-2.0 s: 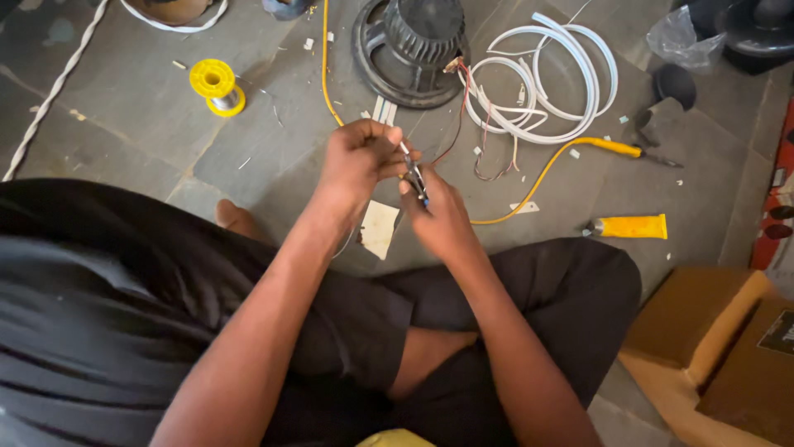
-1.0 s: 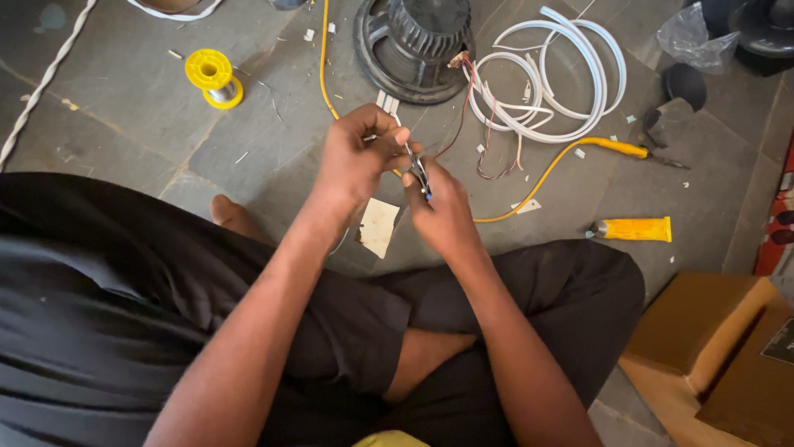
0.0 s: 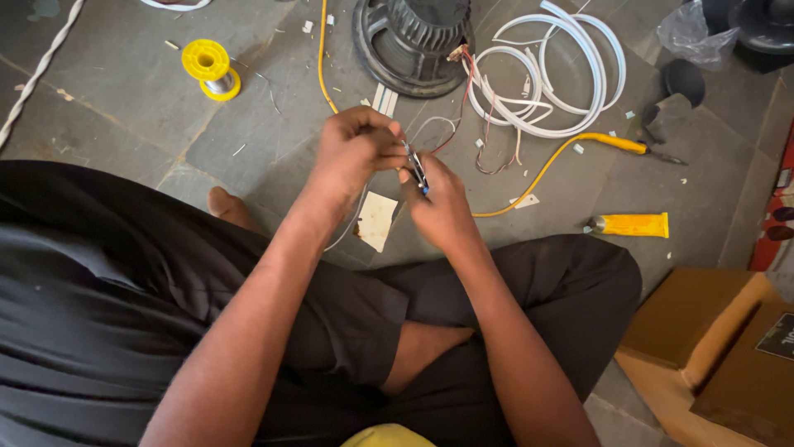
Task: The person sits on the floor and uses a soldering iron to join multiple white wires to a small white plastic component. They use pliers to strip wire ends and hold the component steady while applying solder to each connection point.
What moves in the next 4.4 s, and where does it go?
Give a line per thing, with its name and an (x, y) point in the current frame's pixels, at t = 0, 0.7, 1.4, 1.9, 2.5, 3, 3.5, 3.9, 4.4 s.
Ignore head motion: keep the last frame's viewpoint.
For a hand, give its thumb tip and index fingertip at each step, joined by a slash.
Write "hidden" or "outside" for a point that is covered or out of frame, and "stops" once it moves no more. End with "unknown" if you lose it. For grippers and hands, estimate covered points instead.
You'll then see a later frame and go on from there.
blue-handled wire stripper pliers: (419, 174) (464, 119) (439, 157) (438, 156) (438, 165) (422, 169) (421, 168) (421, 167) (422, 174)
thin white wire: (408, 142) (409, 135) (396, 158) (407, 177) (383, 143) (390, 149) stops
left hand: (393, 132)/(394, 132) (394, 153)/(390, 153) (393, 171)/(390, 135) (406, 188)/(405, 172) (399, 145)/(392, 152) (400, 154)/(400, 149) (397, 156)/(396, 150) (395, 157)/(397, 146) (410, 161)/(391, 156)
right hand: (403, 174)/(413, 164) (457, 130)/(462, 124) (410, 168)/(408, 167) (417, 162)/(421, 159) (423, 168)/(431, 161) (423, 179)/(428, 164) (430, 190)/(424, 159) (431, 191)/(423, 152) (423, 189)/(421, 166)

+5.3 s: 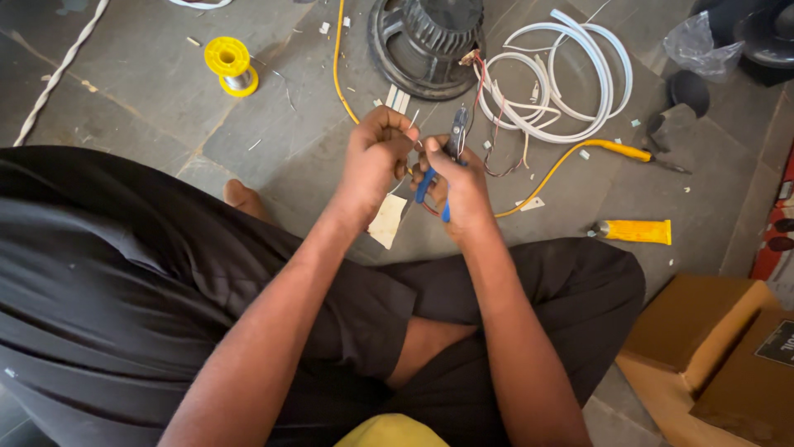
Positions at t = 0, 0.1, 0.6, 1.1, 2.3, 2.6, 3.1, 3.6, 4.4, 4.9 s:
blue-handled wire stripper pliers: (452, 151) (452, 152) (433, 155) (430, 155) (434, 161) (428, 193) stops
thin white wire: (411, 134) (411, 133) (410, 121) (407, 123) (379, 111) (372, 150) (368, 152) (380, 125) (396, 122) (393, 124)
cream cardboard scrap with flux: (387, 220) (387, 220) (387, 220) (387, 220) (387, 220) (376, 213) (366, 231) (419, 156) (420, 137) (415, 141)
left hand: (407, 143)/(410, 132) (410, 142)/(412, 135) (411, 133)/(414, 132) (409, 135)/(413, 132) (394, 113)/(372, 115) (370, 100)/(375, 100) (377, 113)/(382, 109) (375, 127)/(382, 121) (394, 126)/(389, 126) (392, 125)/(384, 126)
right hand: (431, 143)/(423, 148) (430, 146)/(424, 149) (426, 173)/(422, 157) (429, 180)/(424, 155) (423, 178)/(445, 149) (380, 221)/(392, 164) (375, 241)/(390, 194) (434, 169)/(442, 162) (430, 147)/(438, 144) (423, 151)/(432, 148)

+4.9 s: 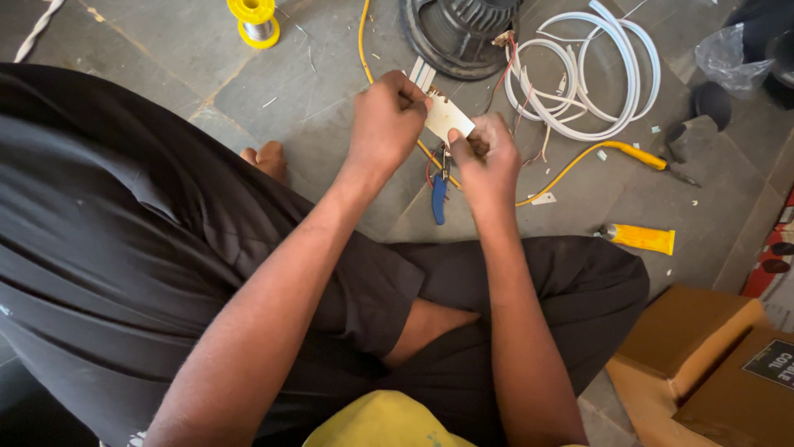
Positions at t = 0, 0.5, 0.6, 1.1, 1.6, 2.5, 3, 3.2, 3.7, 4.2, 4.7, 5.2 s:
thin white wire: (426, 99) (425, 102) (424, 102) (420, 99) (427, 94) (424, 102) (404, 80) (383, 83) (397, 121) (348, 190) (358, 179) (360, 186)
cream cardboard scrap with flux: (449, 119) (457, 110) (457, 110) (448, 112) (458, 112) (466, 111) (413, 193) stops
yellow soldering iron: (648, 158) (648, 158) (648, 158) (648, 158) (648, 158) (648, 158) (648, 158) (649, 158) (653, 159) (698, 201) (383, 10) (377, 22)
left hand: (424, 101)/(415, 100) (423, 103)/(414, 102) (421, 102)/(413, 102) (420, 98)/(411, 99) (417, 103)/(423, 99) (413, 103)/(422, 104) (393, 86)/(399, 77) (387, 98)/(396, 82) (388, 130)/(393, 105) (413, 151)/(402, 131) (425, 154)/(414, 139) (416, 141)/(412, 142)
right hand: (452, 132)/(463, 130) (466, 127)/(475, 125) (465, 127)/(475, 124) (460, 130)/(471, 133) (468, 128)/(478, 131) (473, 130)/(481, 126) (530, 123)/(533, 112) (624, 131)/(641, 126) (662, 164)/(675, 155) (704, 102)/(715, 88) outside outside/(409, 1)

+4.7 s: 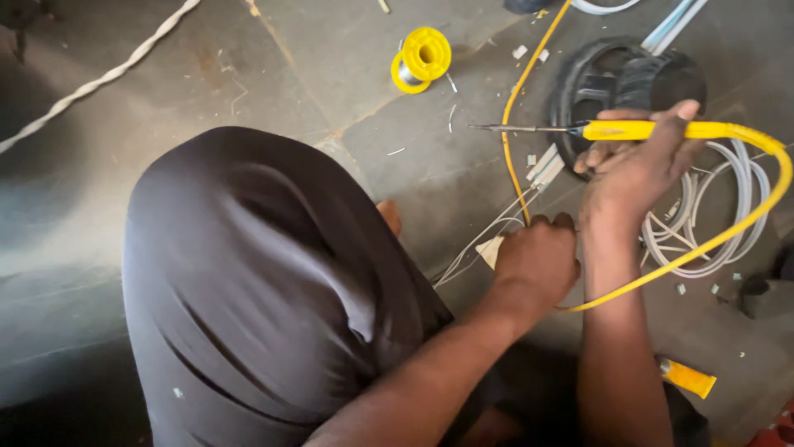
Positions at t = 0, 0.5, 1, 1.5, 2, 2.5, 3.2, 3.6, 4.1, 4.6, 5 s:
thin white wire: (478, 248) (473, 253) (473, 251) (472, 254) (473, 255) (473, 253) (472, 254) (472, 255) (472, 253) (461, 250) (517, 224)
yellow soldering iron: (620, 130) (576, 113) (574, 113) (571, 117) (564, 111) (572, 113) (572, 115) (574, 116) (600, 117) (744, 243) (722, 244)
left hand: (566, 260)/(557, 237) (556, 239)/(549, 235) (557, 238)/(549, 231) (559, 241)/(548, 234) (558, 246)/(548, 234) (557, 245)/(550, 236) (556, 247)/(549, 236) (556, 246)/(549, 237) (560, 251)/(553, 235) (527, 215)/(527, 180) (515, 184)/(522, 165)
right hand: (694, 112)/(658, 116) (632, 87)/(607, 98) (623, 88)/(601, 100) (619, 90)/(595, 102) (599, 95)/(600, 95) (613, 99)/(615, 95) (614, 98)/(613, 97) (614, 102)/(616, 98) (649, 104)/(650, 98) outside (773, 252)/(758, 242)

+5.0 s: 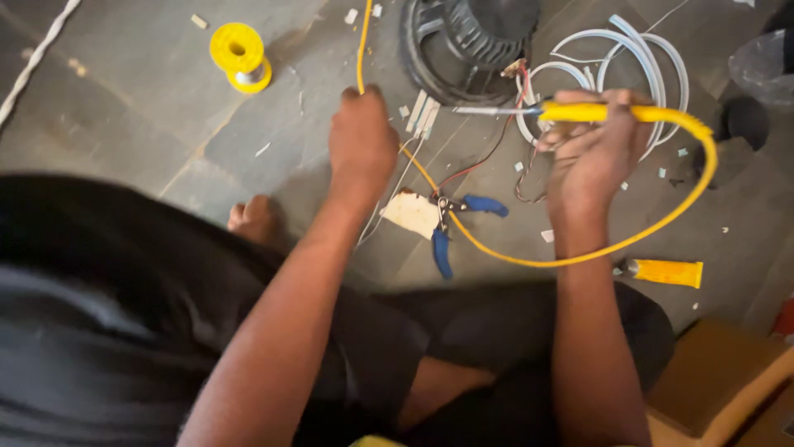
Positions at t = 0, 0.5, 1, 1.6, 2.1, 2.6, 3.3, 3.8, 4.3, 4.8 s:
thin white wire: (395, 168) (400, 126) (397, 121) (393, 122) (393, 123) stops
yellow soldering iron: (574, 112) (541, 97) (540, 107) (534, 108) (524, 106) (516, 107) (501, 102) (497, 101) (501, 100) (532, 96)
left hand: (374, 129)/(373, 108) (394, 126)/(382, 126) (395, 126)/(388, 122) (394, 127)/(388, 123) (390, 127)/(389, 125) (393, 128)/(389, 127) (394, 129)/(389, 127) (392, 130)/(388, 128) (390, 129)/(389, 128) (384, 135)/(385, 131)
right hand: (628, 99)/(617, 94) (589, 83)/(568, 88) (587, 94)/(563, 100) (580, 91)/(560, 98) (569, 91)/(552, 95) (556, 89)/(545, 92) (530, 77)/(530, 90) (522, 82)/(528, 92) (529, 79)/(531, 92) (579, 89)/(562, 90)

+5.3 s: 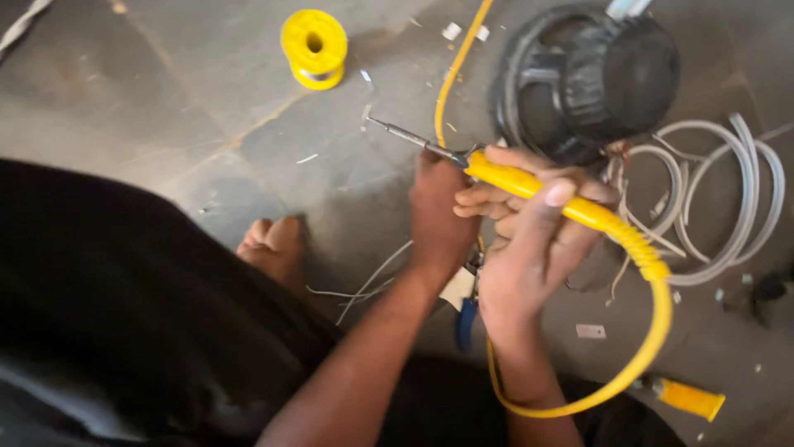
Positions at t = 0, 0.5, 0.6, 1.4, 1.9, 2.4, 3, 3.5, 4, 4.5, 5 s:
yellow soldering iron: (509, 180) (465, 169) (467, 167) (476, 163) (697, 169) (678, 174) (670, 181) (671, 177) (655, 183) (630, 184) (626, 183)
left hand: (477, 176)/(474, 159) (485, 167)/(451, 152) (485, 169)/(450, 162) (483, 170)/(475, 165) (454, 179)/(458, 173) (466, 184)/(466, 183) (466, 184)/(465, 179) (471, 181)/(465, 177) (460, 178)/(465, 177) stops
right hand: (564, 186)/(549, 178) (500, 167)/(510, 157) (501, 166)/(513, 155) (519, 158)/(515, 151) (775, 207)/(741, 181) (764, 197)/(708, 181) (746, 202)/(709, 185) (739, 201)/(705, 180) (730, 196)/(679, 186) (698, 185)/(639, 199) (692, 180)/(650, 181)

